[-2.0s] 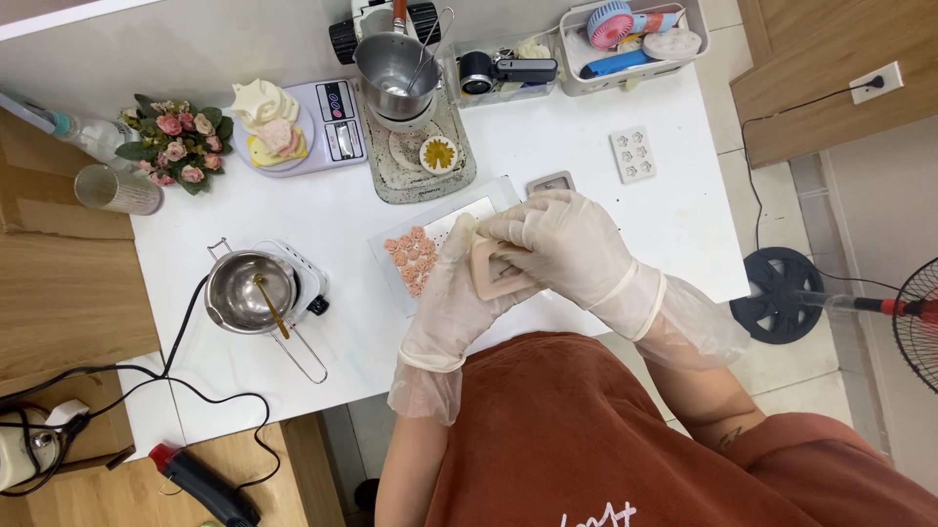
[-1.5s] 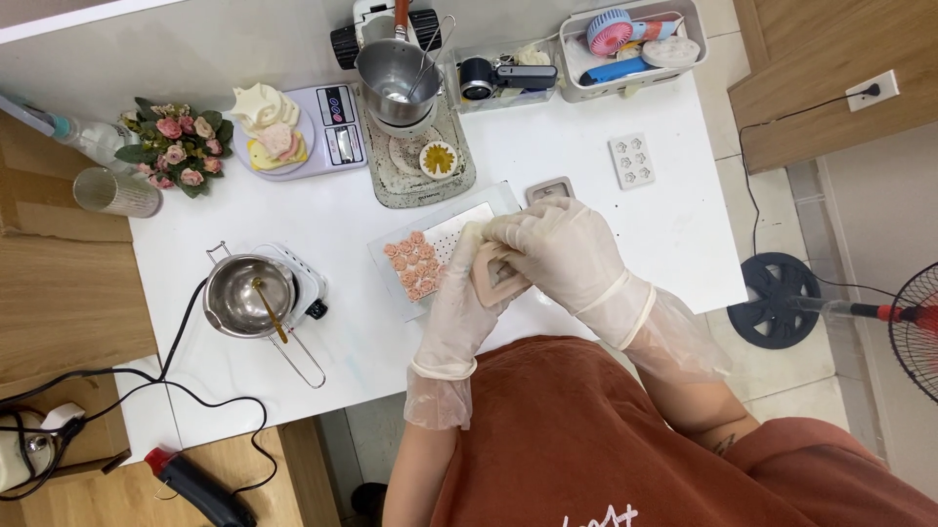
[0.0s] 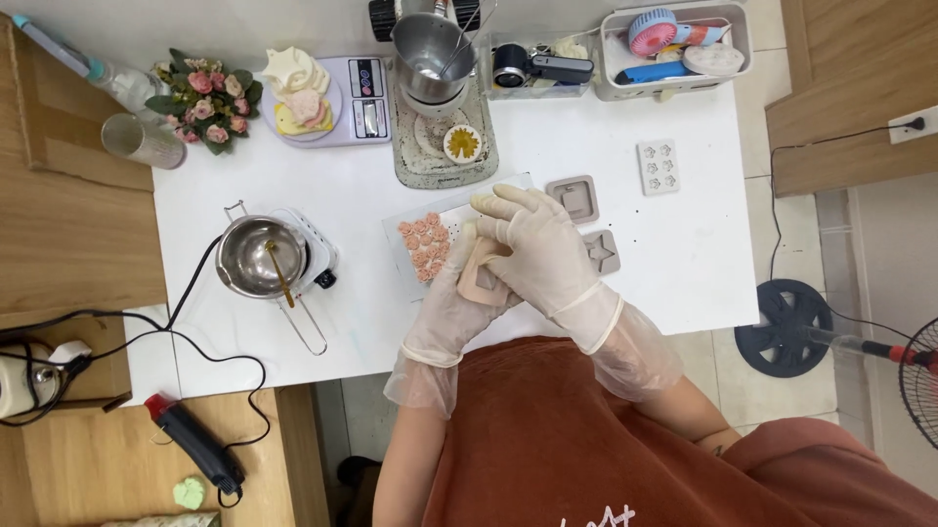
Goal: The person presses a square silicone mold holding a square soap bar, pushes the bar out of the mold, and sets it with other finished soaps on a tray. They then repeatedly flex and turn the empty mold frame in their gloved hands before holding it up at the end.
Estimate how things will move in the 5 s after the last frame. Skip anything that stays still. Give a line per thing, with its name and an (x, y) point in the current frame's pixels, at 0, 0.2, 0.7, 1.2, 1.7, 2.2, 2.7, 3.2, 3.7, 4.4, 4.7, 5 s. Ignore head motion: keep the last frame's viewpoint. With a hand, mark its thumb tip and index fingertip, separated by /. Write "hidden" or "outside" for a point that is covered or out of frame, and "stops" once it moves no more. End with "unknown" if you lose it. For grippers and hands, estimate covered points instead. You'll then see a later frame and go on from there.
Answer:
peach square frame with slot: (488, 272) (459, 272) (355, 252) (302, 267) (350, 221) (325, 230) (343, 230) (510, 242) (565, 273) (727, 377) (796, 444) outside
left hand: (462, 231)/(500, 224) (417, 235)/(478, 211) (248, 305)/(306, 157) (167, 341)/(192, 154) (208, 256)/(240, 89) (224, 221)/(218, 106) (249, 235)/(291, 147) (360, 193)/(393, 157) (398, 202)/(426, 177) (620, 263)/(630, 241) (729, 360)/(730, 337) (828, 407)/(792, 339)
right hand: (491, 252)/(475, 220) (478, 264)/(465, 215) (385, 322)/(380, 241) (343, 342)/(313, 276) (363, 314)/(347, 232) (291, 306)/(311, 258) (344, 258)/(366, 241) (535, 227)/(524, 247) (592, 256)/(560, 259) (780, 403)/(745, 380) (825, 453)/(785, 426) (926, 512)/(882, 471)

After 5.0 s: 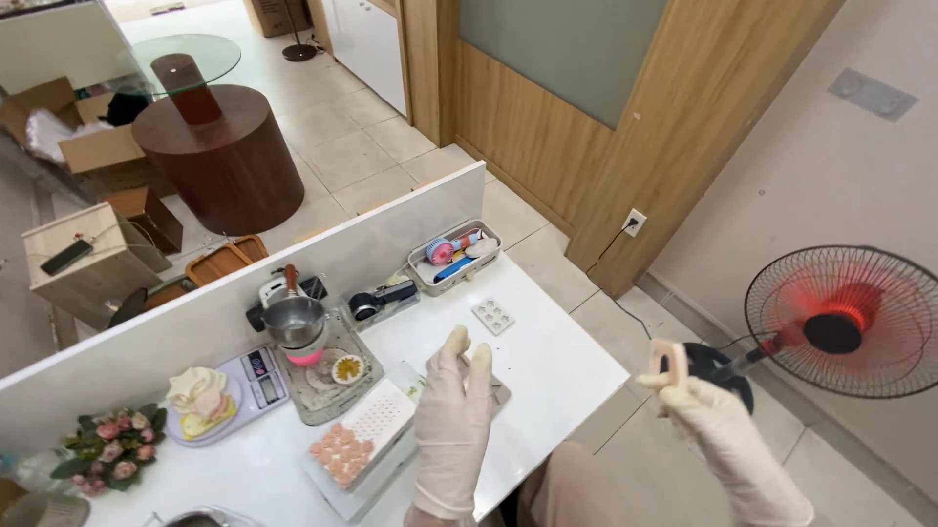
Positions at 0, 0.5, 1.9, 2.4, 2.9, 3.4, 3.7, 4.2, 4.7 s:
peach square frame with slot: (667, 369) (647, 397) (446, 432) (323, 431) (272, 465) (267, 465) (251, 466) (273, 447) (378, 405)
left hand: (477, 354)/(461, 338) (544, 430)/(505, 415) (371, 510)/(332, 414) (240, 443)/(297, 378) (193, 440)/(294, 388) (209, 434)/(289, 390) (187, 442)/(269, 385) (199, 431)/(270, 371) (305, 390)/(366, 334)
right hand: (668, 389)/(644, 388) (650, 414)/(631, 419) (433, 462)/(425, 454) (315, 488)/(331, 459) (243, 516)/(266, 471) (283, 520)/(287, 465) outside/(262, 452) outside/(263, 453) (346, 496)/(347, 414)

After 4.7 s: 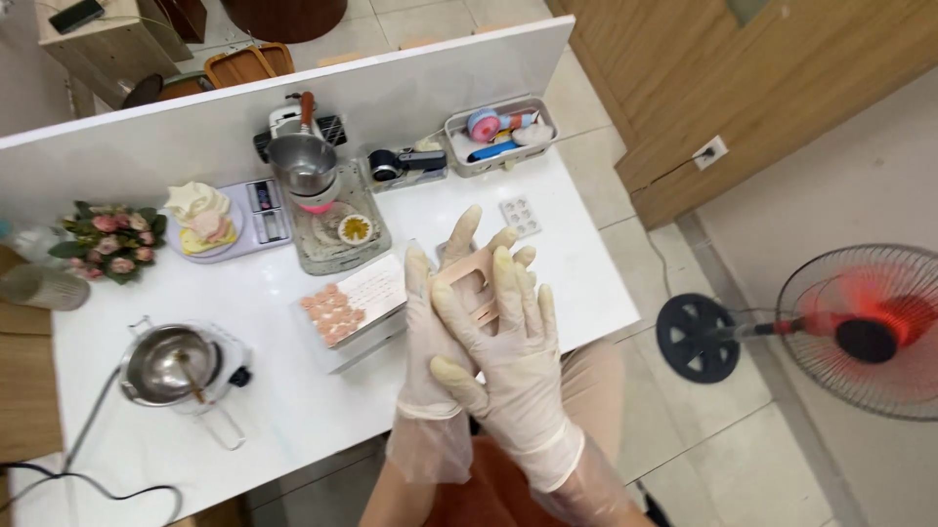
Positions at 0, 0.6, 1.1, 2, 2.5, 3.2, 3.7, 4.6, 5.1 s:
peach square frame with slot: (472, 291) (459, 269) (480, 278) (513, 274) (451, 298) (458, 313) stops
left hand: (399, 255)/(471, 212) (394, 232)/(468, 200) (405, 246)/(482, 206) (452, 228)/(516, 192) (366, 273)/(430, 215) (388, 274)/(450, 229) (399, 278)/(454, 244) (390, 281)/(454, 241) (396, 275)/(462, 239)
right hand: (425, 368)/(438, 291) (472, 325)/(510, 257) (494, 352)/(519, 275) (541, 356)/(525, 298) (441, 380)/(452, 298) (452, 384)/(474, 294) (458, 380)/(462, 302) (455, 388)/(459, 306) (468, 376)/(469, 306)

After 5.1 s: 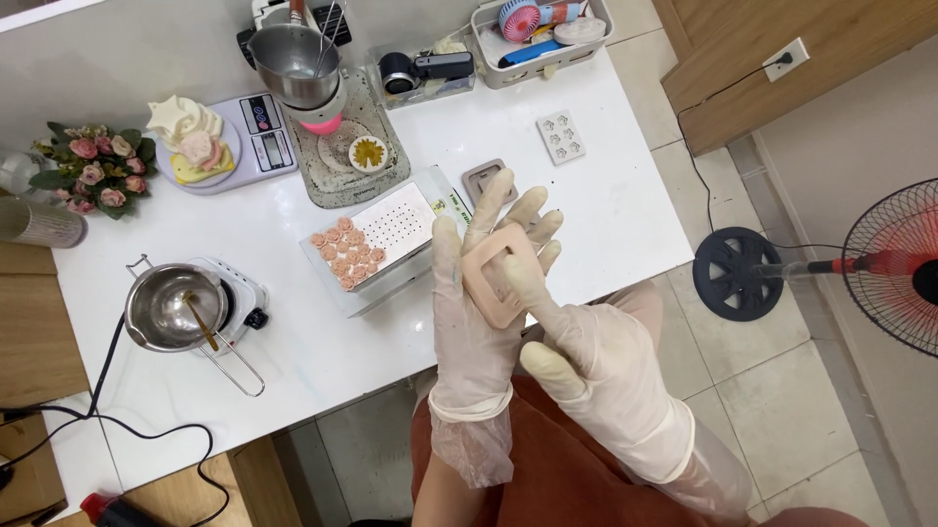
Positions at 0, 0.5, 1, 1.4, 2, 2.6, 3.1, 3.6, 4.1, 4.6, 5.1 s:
peach square frame with slot: (503, 275) (497, 277) (484, 279) (530, 304) (538, 293) (531, 269) (509, 277) (515, 283) (514, 297) (522, 308) (523, 312)
left hand: (430, 227)/(506, 181) (420, 231)/(500, 183) (385, 232)/(474, 167) (510, 280)/(557, 232) (562, 304)/(567, 246) (472, 225)/(542, 202) (462, 230)/(525, 214) (475, 246)/(514, 216) (488, 255)/(515, 233) (514, 266)/(514, 242) (516, 268)/(502, 242)
right hand: (515, 348)/(516, 266) (489, 362)/(505, 264) (595, 287)/(611, 222) (531, 353)/(565, 246) (522, 340)/(562, 241) (569, 275)/(585, 231) (572, 260)/(570, 225) (518, 281)/(536, 253) (515, 286)/(530, 283) (524, 292)/(532, 260) (527, 292)/(525, 265)

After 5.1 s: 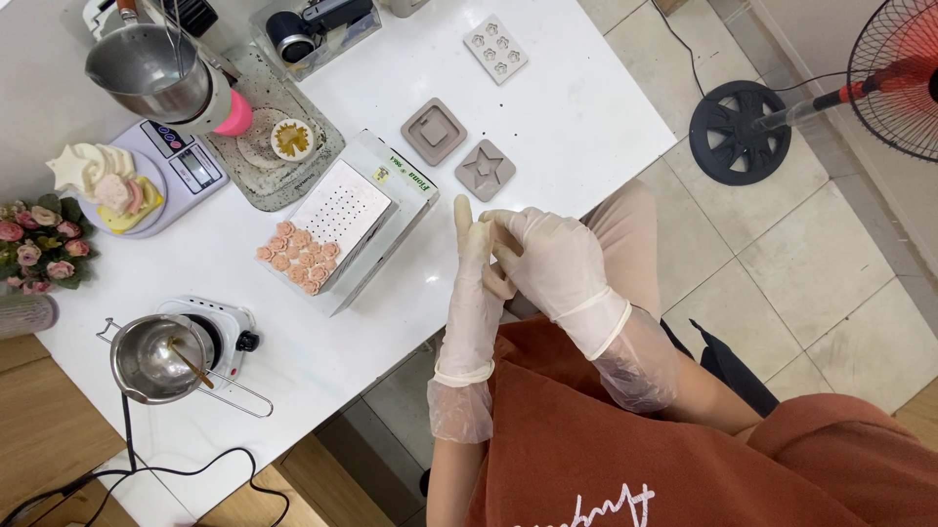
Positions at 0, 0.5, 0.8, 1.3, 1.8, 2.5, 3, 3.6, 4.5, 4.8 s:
peach square frame with slot: (498, 269) (499, 267) (497, 262) (478, 255) (477, 263) (483, 269) (487, 273) (489, 273) stops
left hand: (472, 230)/(461, 198) (474, 227)/(465, 198) (470, 224)/(465, 193) (427, 228)/(477, 186) (423, 232)/(494, 197) (427, 231)/(511, 199) (433, 234)/(515, 205) (430, 232)/(520, 204) (434, 232)/(507, 205) (432, 230)/(507, 205)
right hand: (498, 246)/(489, 218) (500, 239)/(499, 221) (495, 235)/(493, 211) (485, 254)/(498, 184) (485, 313)/(468, 248) (495, 334)/(479, 261) (498, 331)/(483, 266) (503, 345)/(487, 262) (510, 334)/(493, 250) (530, 334)/(505, 245)

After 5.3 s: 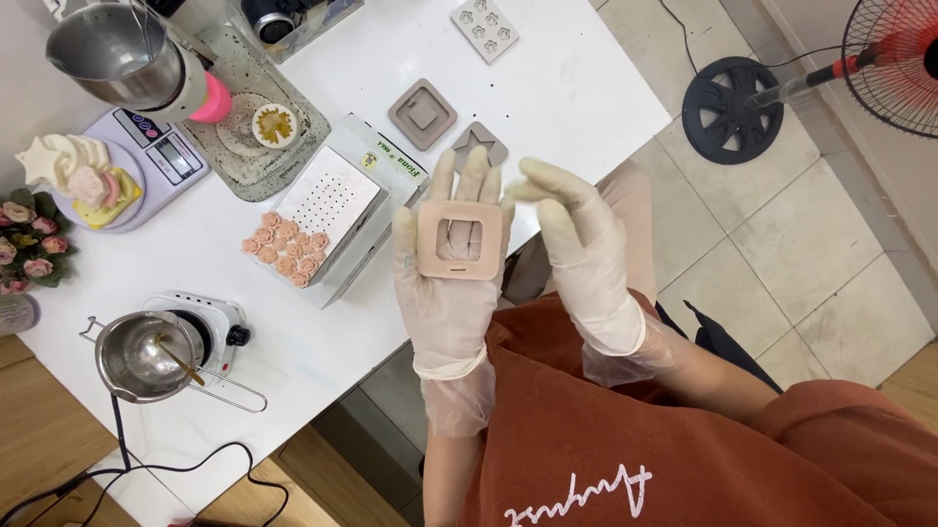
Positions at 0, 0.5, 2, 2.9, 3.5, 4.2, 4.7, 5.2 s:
peach square frame with slot: (460, 240) (479, 237) (498, 218) (468, 247) (211, 272) (31, 463) (175, 406) (290, 376)
left hand: (398, 214)/(452, 158) (421, 219)/(445, 176) (428, 232)/(447, 198) (382, 235)/(439, 168) (106, 352)/(129, 205) outside (108, 462)/(72, 407) (244, 399)/(244, 343)
right hand: (541, 206)/(532, 170) (501, 206)/(495, 205) (515, 199)/(523, 194) (566, 210)/(547, 167) (534, 213)/(509, 189) (489, 218)/(474, 206) (477, 215)/(464, 225) (473, 214)/(450, 238)

